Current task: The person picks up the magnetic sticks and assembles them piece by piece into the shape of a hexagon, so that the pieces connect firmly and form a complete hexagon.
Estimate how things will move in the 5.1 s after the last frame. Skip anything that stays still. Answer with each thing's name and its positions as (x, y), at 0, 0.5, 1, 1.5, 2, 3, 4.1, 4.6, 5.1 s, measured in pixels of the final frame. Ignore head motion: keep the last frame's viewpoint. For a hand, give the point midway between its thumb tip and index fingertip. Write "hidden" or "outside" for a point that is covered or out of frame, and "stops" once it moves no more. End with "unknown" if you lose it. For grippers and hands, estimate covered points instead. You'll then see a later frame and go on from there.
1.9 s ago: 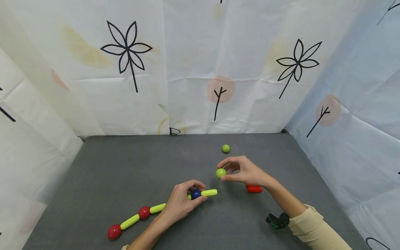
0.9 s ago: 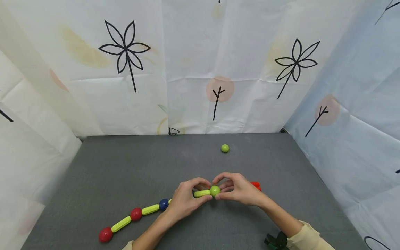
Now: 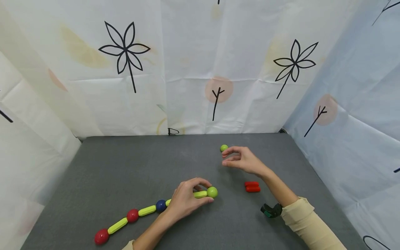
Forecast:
magnetic chain of yellow sticks with red and blue balls: (148, 210) (145, 211) (149, 209) (152, 207) (158, 203) (169, 203) stops
green magnetic ball: (212, 192) (210, 188) (209, 186) (213, 182) (215, 180) stops
left hand: (212, 195) (208, 189) (185, 191) (146, 211) (154, 208) (172, 194) (213, 179) stops
right hand: (222, 162) (210, 185) (206, 188) (211, 184) (213, 182) (215, 178) (216, 177) (220, 175) (248, 180)

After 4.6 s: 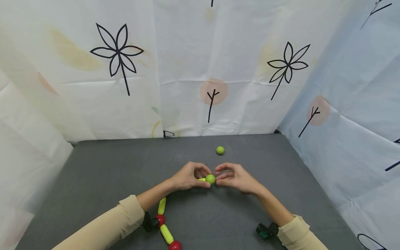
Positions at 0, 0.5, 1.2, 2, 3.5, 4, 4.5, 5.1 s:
green magnetic ball: (220, 150) (220, 150) (220, 150) (220, 150) (220, 150) (220, 150) (228, 164) (229, 189)
red magnetic stick: (248, 185) (248, 185) (240, 179) (220, 182) stops
right hand: (216, 177) (244, 182) (241, 179) (222, 182) (221, 147) (219, 150) (228, 165) (228, 189)

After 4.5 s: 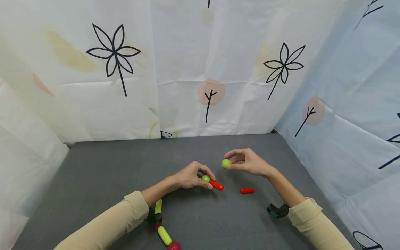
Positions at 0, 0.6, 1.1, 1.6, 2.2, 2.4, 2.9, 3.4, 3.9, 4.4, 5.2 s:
magnetic chain of yellow sticks with red and blue balls: (158, 206) (158, 207) (160, 208) (160, 212) (161, 196) (161, 197) (160, 197) (161, 197) (161, 197) (160, 196) (161, 202)
green magnetic ball: (226, 164) (227, 188) (224, 189) (221, 192) (216, 199) (216, 200) (216, 200) (216, 200) (216, 198) (217, 200) (215, 194)
red magnetic stick: (216, 185) (216, 183) (216, 183) (213, 188) (210, 192) (210, 192) (209, 192) (210, 193) (210, 190) (211, 192) (208, 184)
red magnetic stick: (247, 190) (247, 190) (247, 190) (247, 190) (247, 190) (247, 190) (245, 190) (233, 202) (224, 207) (225, 214) (217, 209)
left hand: (213, 186) (213, 184) (213, 181) (217, 194) (215, 201) (214, 202) (214, 202) (215, 202) (215, 201) (211, 199) (173, 234)
right hand: (226, 165) (226, 189) (223, 190) (220, 191) (224, 195) (236, 188) (244, 190) (231, 201) (223, 204) (218, 195) (213, 192)

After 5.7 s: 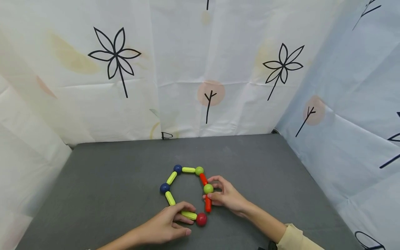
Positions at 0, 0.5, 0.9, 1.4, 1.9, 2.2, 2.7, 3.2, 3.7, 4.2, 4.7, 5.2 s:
magnetic chain of yellow sticks with red and blue balls: (170, 199) (172, 197) (172, 197) (173, 195) (174, 193) (173, 192) (174, 191) stops
green magnetic ball: (199, 171) (199, 170) (199, 170) (201, 168) (202, 165) (203, 165) (203, 164) stops
green magnetic ball: (208, 189) (207, 188) (207, 189) (206, 188) (214, 182) (214, 183) (215, 181) (215, 181) (215, 180) stops
red magnetic stick: (203, 179) (202, 178) (202, 179) (204, 178) (208, 173) (207, 172) (208, 171) stops
red magnetic stick: (208, 204) (205, 203) (204, 203) (204, 201) (210, 194) (210, 194) (211, 192) stops
left hand: (192, 222) (195, 218) (185, 204) (175, 176) (176, 175) (178, 169) (179, 168) (172, 176) (178, 167) (177, 169) (177, 174) (177, 175)
right hand: (207, 189) (205, 190) (205, 188) (202, 183) (209, 177) (206, 170) (203, 167) (205, 169) (205, 168) (207, 168) (209, 175) (208, 176)

